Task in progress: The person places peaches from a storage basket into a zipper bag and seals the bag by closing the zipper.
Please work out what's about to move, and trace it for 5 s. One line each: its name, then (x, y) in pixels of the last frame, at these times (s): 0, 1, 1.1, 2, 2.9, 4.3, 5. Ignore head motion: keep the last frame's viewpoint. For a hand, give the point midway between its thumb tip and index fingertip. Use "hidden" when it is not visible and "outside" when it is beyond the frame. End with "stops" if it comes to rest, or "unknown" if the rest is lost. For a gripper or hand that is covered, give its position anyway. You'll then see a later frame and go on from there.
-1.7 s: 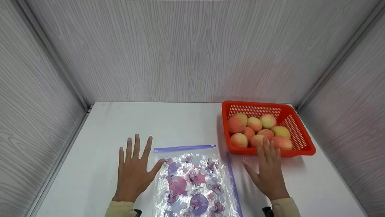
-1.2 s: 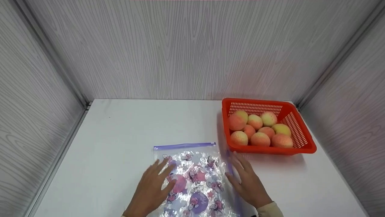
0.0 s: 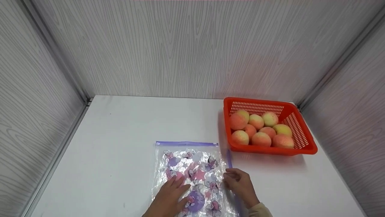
clear printed zipper bag with purple seal: (188, 178) (182, 179) (182, 178) (179, 176) (179, 168) (173, 175) (174, 178)
left hand: (187, 189) (187, 176) (190, 177) (204, 196) (179, 197) (209, 171) (210, 171)
right hand: (222, 170) (214, 186) (213, 187) (219, 162) (223, 178) (209, 181) (213, 167)

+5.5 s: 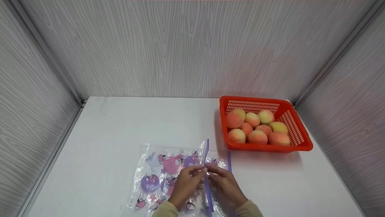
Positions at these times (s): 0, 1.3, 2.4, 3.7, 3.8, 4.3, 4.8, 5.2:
clear printed zipper bag with purple seal: (170, 180) (170, 180) (188, 176) (185, 176) (185, 175) (184, 172) stops
left hand: (204, 165) (198, 163) (168, 162) (186, 162) stops
right hand: (205, 166) (204, 166) (219, 163) (214, 161) (215, 159) (238, 116) (230, 112) (228, 116)

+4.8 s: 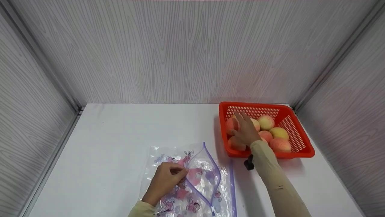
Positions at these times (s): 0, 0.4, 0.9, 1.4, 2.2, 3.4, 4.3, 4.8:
pink and yellow peach: (233, 125) (234, 125) (234, 125) (240, 123) (222, 157) (202, 175) (189, 183) (189, 183)
right hand: (229, 118) (228, 123) (229, 123) (238, 118) (222, 152) (201, 169) (233, 127) (231, 139)

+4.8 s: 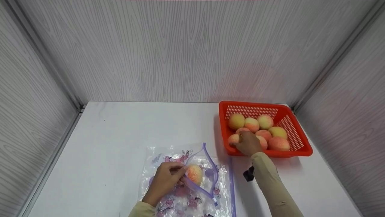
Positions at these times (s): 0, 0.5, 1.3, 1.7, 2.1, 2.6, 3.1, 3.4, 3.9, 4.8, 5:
clear printed zipper bag with purple seal: (181, 179) (180, 179) (181, 180) (181, 179) (180, 179) (180, 179) (180, 177) (180, 177) (183, 175) (188, 169) (190, 170)
pink and yellow peach: (194, 174) (194, 174) (194, 174) (194, 174) (194, 174) (194, 174) (194, 174) (194, 174) (178, 180) (171, 182) (174, 181)
pink and yellow peach: (236, 141) (236, 141) (240, 135) (229, 146) (215, 163) (206, 172) (206, 176) (206, 176) (199, 178) (181, 188) (184, 187)
left hand: (186, 165) (186, 165) (187, 165) (188, 163) (188, 162) (188, 161) (188, 161) (189, 161) (183, 158) (181, 148) (184, 150)
right hand: (231, 138) (234, 142) (238, 132) (229, 142) (216, 158) (210, 162) (216, 154) (210, 156) (208, 153) (208, 137) (212, 141)

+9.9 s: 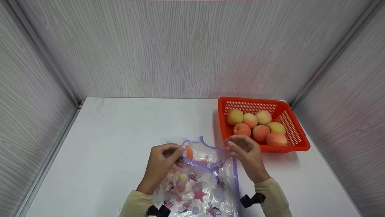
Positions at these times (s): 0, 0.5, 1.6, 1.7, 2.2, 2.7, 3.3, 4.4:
pink and yellow peach: (277, 139) (277, 139) (275, 139) (275, 139) (278, 133) (276, 125) (260, 124) (218, 144)
right hand: (228, 138) (261, 107) (270, 135) (270, 135) (276, 126) (276, 119) (260, 122) (219, 141)

